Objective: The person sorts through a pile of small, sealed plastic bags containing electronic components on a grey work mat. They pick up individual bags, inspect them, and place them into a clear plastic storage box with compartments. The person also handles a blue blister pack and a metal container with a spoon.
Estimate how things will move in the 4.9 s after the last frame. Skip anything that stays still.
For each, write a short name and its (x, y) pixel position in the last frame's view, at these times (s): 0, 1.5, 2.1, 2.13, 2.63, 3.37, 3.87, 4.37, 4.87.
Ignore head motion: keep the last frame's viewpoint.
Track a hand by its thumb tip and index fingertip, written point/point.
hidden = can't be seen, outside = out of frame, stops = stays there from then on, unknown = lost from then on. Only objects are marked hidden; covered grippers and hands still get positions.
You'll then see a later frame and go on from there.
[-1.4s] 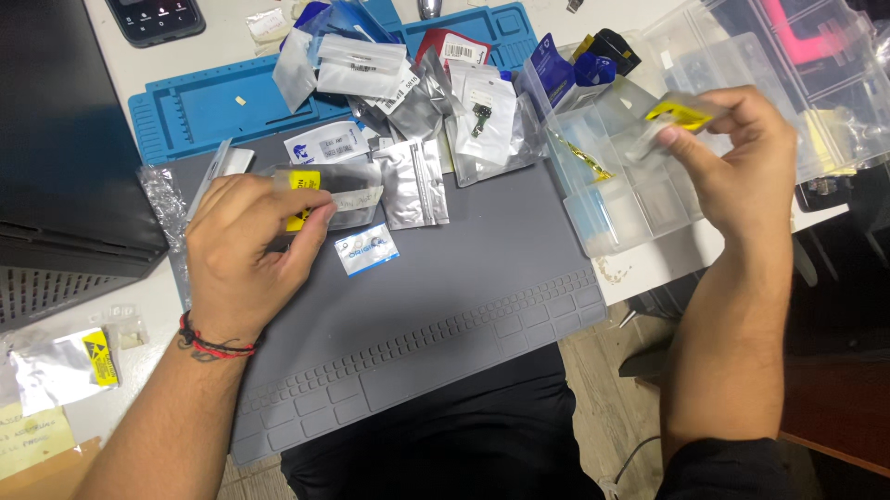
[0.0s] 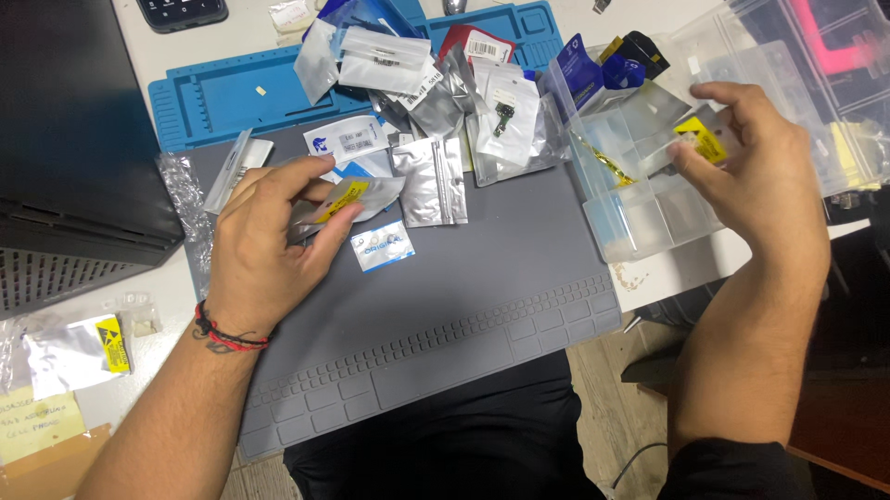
antistatic bag with yellow caution label: (684, 144) (653, 158) (653, 158) (653, 158) hidden hidden hidden hidden hidden
antistatic bag with yellow caution label: (348, 201) (385, 230) (430, 201) (444, 203) (716, 147) (681, 152) stops
left hand: (358, 207)/(328, 166) (388, 244)/(383, 224) (383, 233)/(369, 189) (383, 233)/(368, 184) (374, 219)/(364, 192) (371, 216)/(361, 190) (352, 201)/(342, 179) (254, 171)/(263, 140) (251, 175)/(259, 139)
right hand: (676, 153)/(696, 95) (394, 249)/(397, 222) (439, 212)/(465, 217) (449, 214)/(472, 214) (726, 149)/(739, 168) (680, 161)/(730, 178) (743, 142)/(780, 108) unknown

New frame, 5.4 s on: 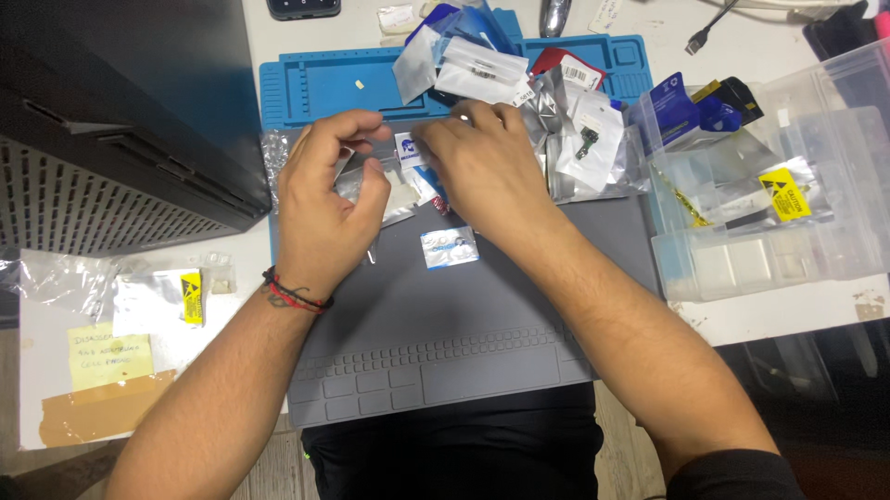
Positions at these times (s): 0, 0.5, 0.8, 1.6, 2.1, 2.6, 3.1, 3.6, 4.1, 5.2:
white packet with blue logo: (412, 146) (423, 120) (426, 158) (439, 165) (439, 164) (439, 172) (425, 181) (222, 282) (229, 280) (170, 282)
crinkled clear plastic strip: (274, 153) (274, 153) (274, 153) (274, 153) (274, 153) (274, 153) (274, 153) (274, 153) (274, 153) (273, 180)
left hand: (371, 161)/(381, 120) (406, 160)/(381, 122) (409, 163)/(409, 176) (428, 182)/(425, 186) (402, 159)/(405, 171) (405, 157)/(413, 160) (448, 308)/(461, 265) (493, 449)/(511, 442) (498, 433)/(510, 421) (486, 413)/(501, 411)
right hand: (440, 162)/(423, 136) (451, 108)/(437, 99) (449, 170)/(448, 151) (486, 175)/(500, 118) (475, 156)/(484, 133) (464, 169)/(475, 146) (458, 178)/(461, 168) (271, 310)/(224, 281) (323, 315)/(293, 288) (268, 307)/(192, 263)

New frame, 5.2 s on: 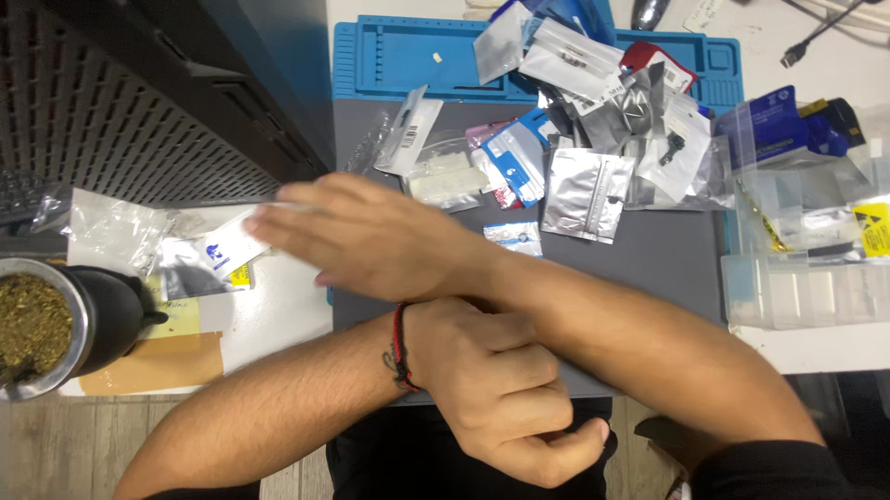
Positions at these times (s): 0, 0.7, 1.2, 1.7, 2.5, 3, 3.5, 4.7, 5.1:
folded silver zip bag with caution label: (587, 194) (587, 194) (602, 184) (612, 187) (586, 175) (564, 150) (564, 142) (463, 55) (457, 66)
left hand: (578, 426)/(594, 426) (501, 193)/(525, 138) (512, 254)/(515, 218) (534, 214)/(522, 181) (525, 232)/(556, 135) (505, 176)/(508, 180) (524, 202)/(516, 154) (427, 80)/(428, 45) (419, 85)/(422, 45)
right hand: (321, 280)/(260, 227) (613, 167)/(636, 129) (595, 173)/(595, 151) (582, 189)/(611, 187) (583, 191)/(579, 219) (583, 188)/(567, 213) (629, 172)/(599, 163) (517, 213)/(509, 188) (463, 203)/(443, 174)

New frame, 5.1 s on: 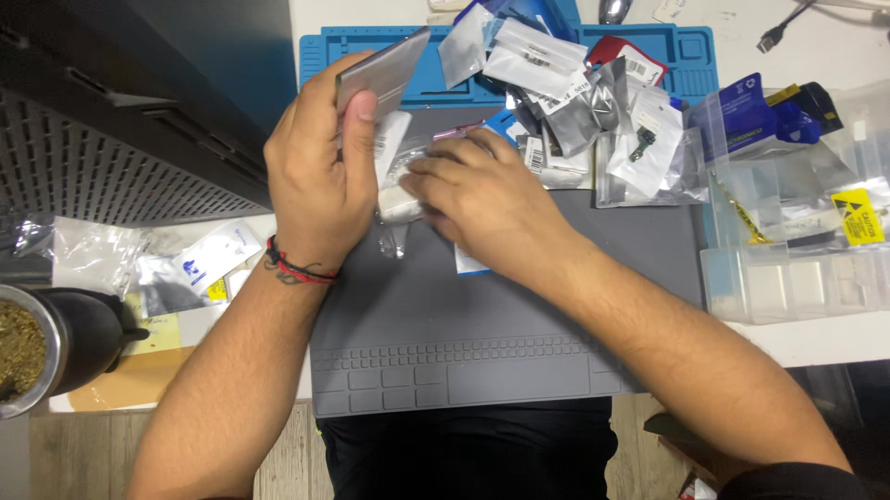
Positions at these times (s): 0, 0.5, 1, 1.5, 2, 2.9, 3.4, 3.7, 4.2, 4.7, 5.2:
folded silver zip bag with caution label: (381, 81) (397, 97) (428, 145) stops
clear bag with barcode labels: (400, 194) (476, 139) (464, 150) (470, 157) (476, 146) (427, 139) (452, 165) (475, 164) stops
small grey antistatic bag: hidden (525, 123) (507, 135) (541, 134) (588, 115) (542, 145) (550, 185) stops
small clear bag with blue part: (394, 240) (394, 240) (394, 240) (394, 240) (394, 240) (394, 240) (394, 240) (447, 232) (482, 184) (490, 182) (498, 195)
left hand: (358, 99)/(360, 59) (375, 126)/(416, 99) (469, 164)/(458, 179) (453, 152)/(418, 200) (443, 140)/(445, 161) (403, 147)/(394, 69) (420, 165)/(428, 110) (415, 160)/(437, 126) (473, 181)/(473, 172) (482, 193)/(477, 174) (489, 204)/(481, 189)
right hand: (430, 210)/(407, 182) (542, 139)/(567, 110) (506, 169)/(558, 121) (540, 150)/(555, 140) (585, 131)/(662, 68) (557, 146)/(583, 110) (433, 290)/(442, 224) (450, 235)/(439, 220) (504, 180)/(518, 154) (493, 192)/(505, 157) (504, 191)/(498, 183)

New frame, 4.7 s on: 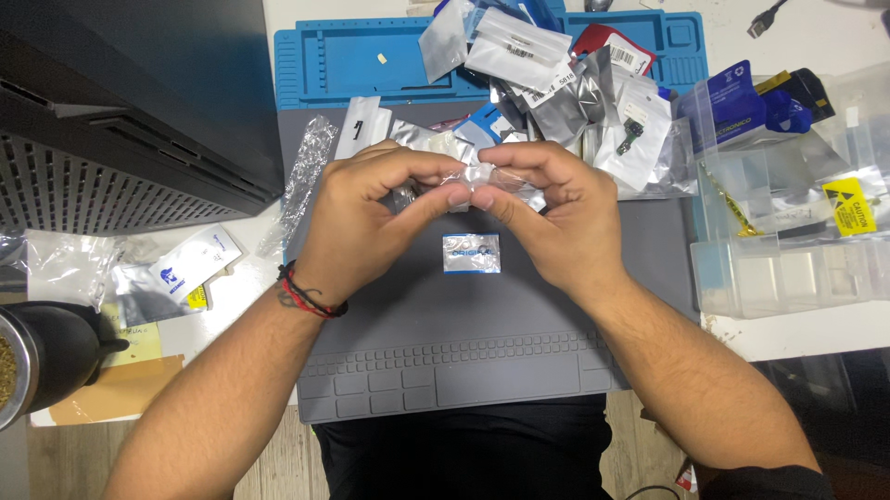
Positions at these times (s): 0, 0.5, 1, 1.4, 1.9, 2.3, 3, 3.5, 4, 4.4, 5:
small clear bag with blue part: (473, 182) (492, 195) (406, 187) (421, 197) hidden hidden hidden hidden hidden hidden hidden
white pouch with black flex component: (633, 135) (633, 135) (633, 135) (633, 135) (641, 121) (695, 64) (466, 183) (460, 169) (533, 209) (870, 228) (847, 284)
left hand: (464, 194)/(459, 174) (472, 205)/(463, 190) (406, 181)/(415, 160) (410, 183)/(431, 149) (423, 186)/(454, 177) (465, 200)/(474, 187) (439, 190)/(423, 240) (425, 177)/(429, 212) (492, 231)/(491, 191) (492, 230)/(491, 197) (485, 229)/(487, 204)
right hand: (477, 192)/(488, 156) (487, 192)/(481, 183) (457, 227)/(521, 251) (580, 174)/(654, 117) (634, 144)/(653, 132) (715, 103)/(706, 108) (479, 211)/(484, 227) (508, 221)/(495, 202) (533, 209)/(547, 206) outside (858, 281)/outside

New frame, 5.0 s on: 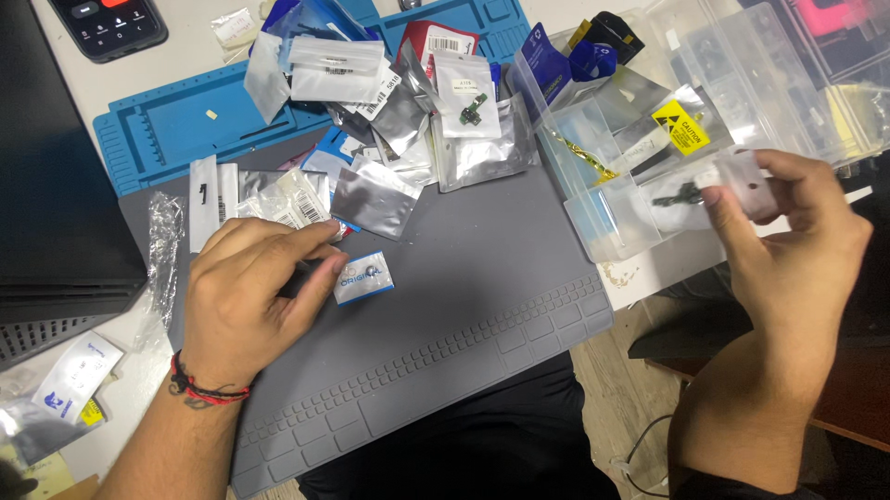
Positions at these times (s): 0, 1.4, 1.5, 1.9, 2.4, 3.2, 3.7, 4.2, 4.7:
white pouch with black flex component: (702, 193) (681, 187) stops
white pouch with green circuit component: (467, 97) (467, 97) (467, 97) (459, 106) (465, 115) (390, 238) (575, 210) (647, 194) (626, 193)
left hand: (343, 253)/(333, 229) (337, 253)/(328, 233) (336, 252)/(328, 233) (337, 251)/(327, 232) (349, 264)/(343, 240) (373, 281)/(373, 289) (348, 274)/(353, 251) (342, 262)/(350, 250) (341, 259)/(350, 246)
right hand: (712, 187)/(753, 162) (485, 182)/(492, 126) (464, 179)/(464, 119) (485, 177)/(460, 125) (499, 141)/(486, 132) (428, 244)/(454, 170) (596, 217)/(665, 166) (650, 210)/(684, 166) (642, 208)/(630, 166)

